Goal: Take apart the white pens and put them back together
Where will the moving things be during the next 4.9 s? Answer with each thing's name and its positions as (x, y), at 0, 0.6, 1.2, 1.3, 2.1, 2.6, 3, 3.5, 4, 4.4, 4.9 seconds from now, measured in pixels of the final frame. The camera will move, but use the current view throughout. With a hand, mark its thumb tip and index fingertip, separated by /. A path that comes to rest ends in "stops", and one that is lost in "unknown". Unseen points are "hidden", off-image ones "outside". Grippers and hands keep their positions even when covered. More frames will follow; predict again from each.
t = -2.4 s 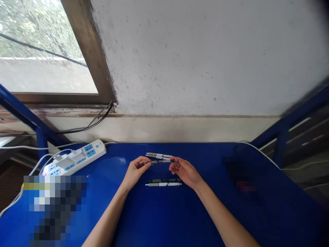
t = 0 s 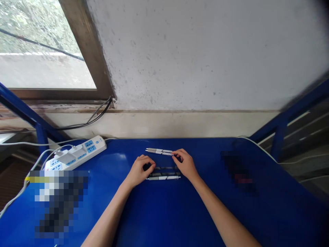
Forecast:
white pen: (159, 152) (159, 152) (160, 154) (160, 155) (160, 156) (160, 155) (161, 156) (161, 155) (172, 151) (175, 151) (175, 151)
left hand: (154, 164)/(156, 166) (148, 158)/(150, 151) (148, 158)/(150, 152) (148, 158)/(150, 152) (148, 157)/(150, 157) (149, 157)/(151, 157) (150, 157)/(151, 160) (147, 154)/(148, 164) (144, 154)/(145, 152) (141, 152)/(142, 151) (143, 154)/(143, 150)
right hand: (174, 156)/(171, 154) (172, 157)/(170, 155) (174, 156)/(171, 156) (174, 156)/(171, 157) (172, 156)/(170, 155) (173, 155)/(171, 155) (173, 155)/(172, 154) (173, 155)/(172, 154) (181, 149)/(180, 149) stops

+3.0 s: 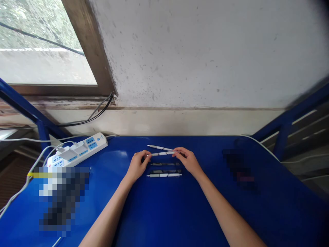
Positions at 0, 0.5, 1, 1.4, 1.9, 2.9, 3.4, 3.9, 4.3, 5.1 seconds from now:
white pen: (162, 154) (162, 153) (174, 149) (176, 149) (177, 149) (173, 151) (182, 147) (177, 149) (176, 144) (178, 144)
gray pen grip section: hidden hidden (147, 151) (145, 150) (143, 147) (146, 157) (144, 154) (148, 158) (146, 154) (144, 148)
thin pen refill: hidden hidden (161, 150) (162, 151) (161, 151) (160, 154) (160, 151) (162, 157) stops
left hand: (151, 155)/(152, 157) (148, 152)/(149, 161) (145, 151)/(146, 150) (142, 149)/(143, 149) (145, 151)/(144, 148) (152, 156)/(153, 157) (149, 154)/(150, 156) (150, 158)/(153, 159) (151, 156)/(151, 153) (146, 149)/(147, 148)
right hand: (175, 153)/(173, 152) (175, 153)/(173, 152) (183, 147)/(182, 147) (183, 146)/(183, 147) (184, 146)/(184, 147) (180, 148)/(179, 149) (188, 145)/(189, 147) (183, 146)/(183, 147) (180, 148)/(183, 148) (181, 147)/(179, 145)

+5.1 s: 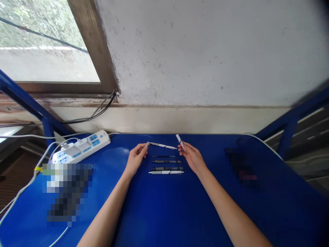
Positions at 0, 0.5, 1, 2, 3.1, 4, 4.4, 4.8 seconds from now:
white pen: (180, 141) (178, 143) (182, 147) (182, 148) (182, 148) (178, 146) stops
thin pen refill: (164, 156) (164, 156) (164, 156) (164, 156) (164, 156) (163, 156) (163, 152) (166, 147)
right hand: (183, 145)/(180, 143) (181, 146)/(179, 143) (185, 148)/(182, 146) (184, 149)/(182, 148) (183, 149)/(182, 146) (173, 155)/(172, 156) (174, 153)/(174, 156) (176, 151)/(175, 152)

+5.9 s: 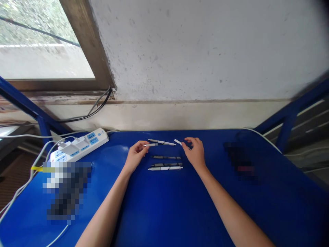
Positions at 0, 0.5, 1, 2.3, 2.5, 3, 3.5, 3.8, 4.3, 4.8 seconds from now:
white pen: (179, 143) (174, 141) (169, 144) (162, 147) (162, 146) (162, 145) (162, 147) stops
left hand: (150, 146)/(149, 144) (145, 143)/(146, 141) (148, 144)/(148, 142) (148, 143)/(149, 152) (152, 147)/(151, 148) (149, 145)/(150, 150) (150, 145)/(152, 152) (152, 147)/(152, 151) (151, 147)/(152, 145) (153, 149)/(153, 148)
right hand: (183, 142)/(183, 141) (179, 143)/(177, 144) (176, 145)/(172, 147) (174, 145)/(172, 145) (174, 145)/(172, 145) (175, 145)/(172, 145) (175, 145)/(172, 145) (175, 144)/(173, 144) (181, 143)/(175, 143) (182, 144)/(176, 144)

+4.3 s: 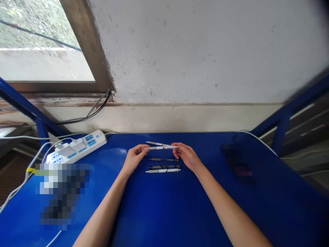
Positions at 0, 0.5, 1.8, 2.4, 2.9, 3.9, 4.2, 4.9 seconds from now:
white pen: (161, 148) (162, 149) (161, 156) (164, 160) stops
white pen: (159, 144) (159, 144) (159, 144) (159, 144) (166, 147) (162, 149) stops
left hand: (149, 149)/(150, 147) (150, 151)/(151, 150) (152, 155)/(154, 154) (152, 154)/(155, 155) (150, 152)/(153, 153) (149, 148)/(149, 155) (150, 149)/(150, 146) (149, 148)/(150, 145)
right hand: (178, 145)/(172, 145) (179, 145)/(174, 146) (168, 152)/(167, 156) (171, 152)/(166, 150) (174, 150)/(171, 151) (172, 149)/(170, 147) stops

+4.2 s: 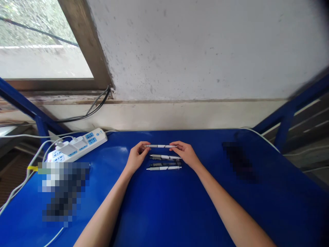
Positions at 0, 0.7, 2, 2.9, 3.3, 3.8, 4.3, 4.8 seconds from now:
white pen: (162, 146) (161, 145) (172, 141) (176, 141) (174, 144) stops
left hand: (151, 147)/(151, 144) (150, 146)/(151, 143) (144, 142)/(145, 141) (145, 143)/(143, 143) (146, 144)/(144, 144) (143, 149)/(145, 147) (144, 150)/(146, 147) (143, 144)/(145, 141)
right hand: (172, 148)/(170, 145) (172, 148)/(169, 145) (180, 140)/(178, 139) (182, 142)/(181, 142) (180, 145)/(179, 145) (175, 147)/(171, 146) (174, 147)/(172, 148) (178, 142)/(177, 143)

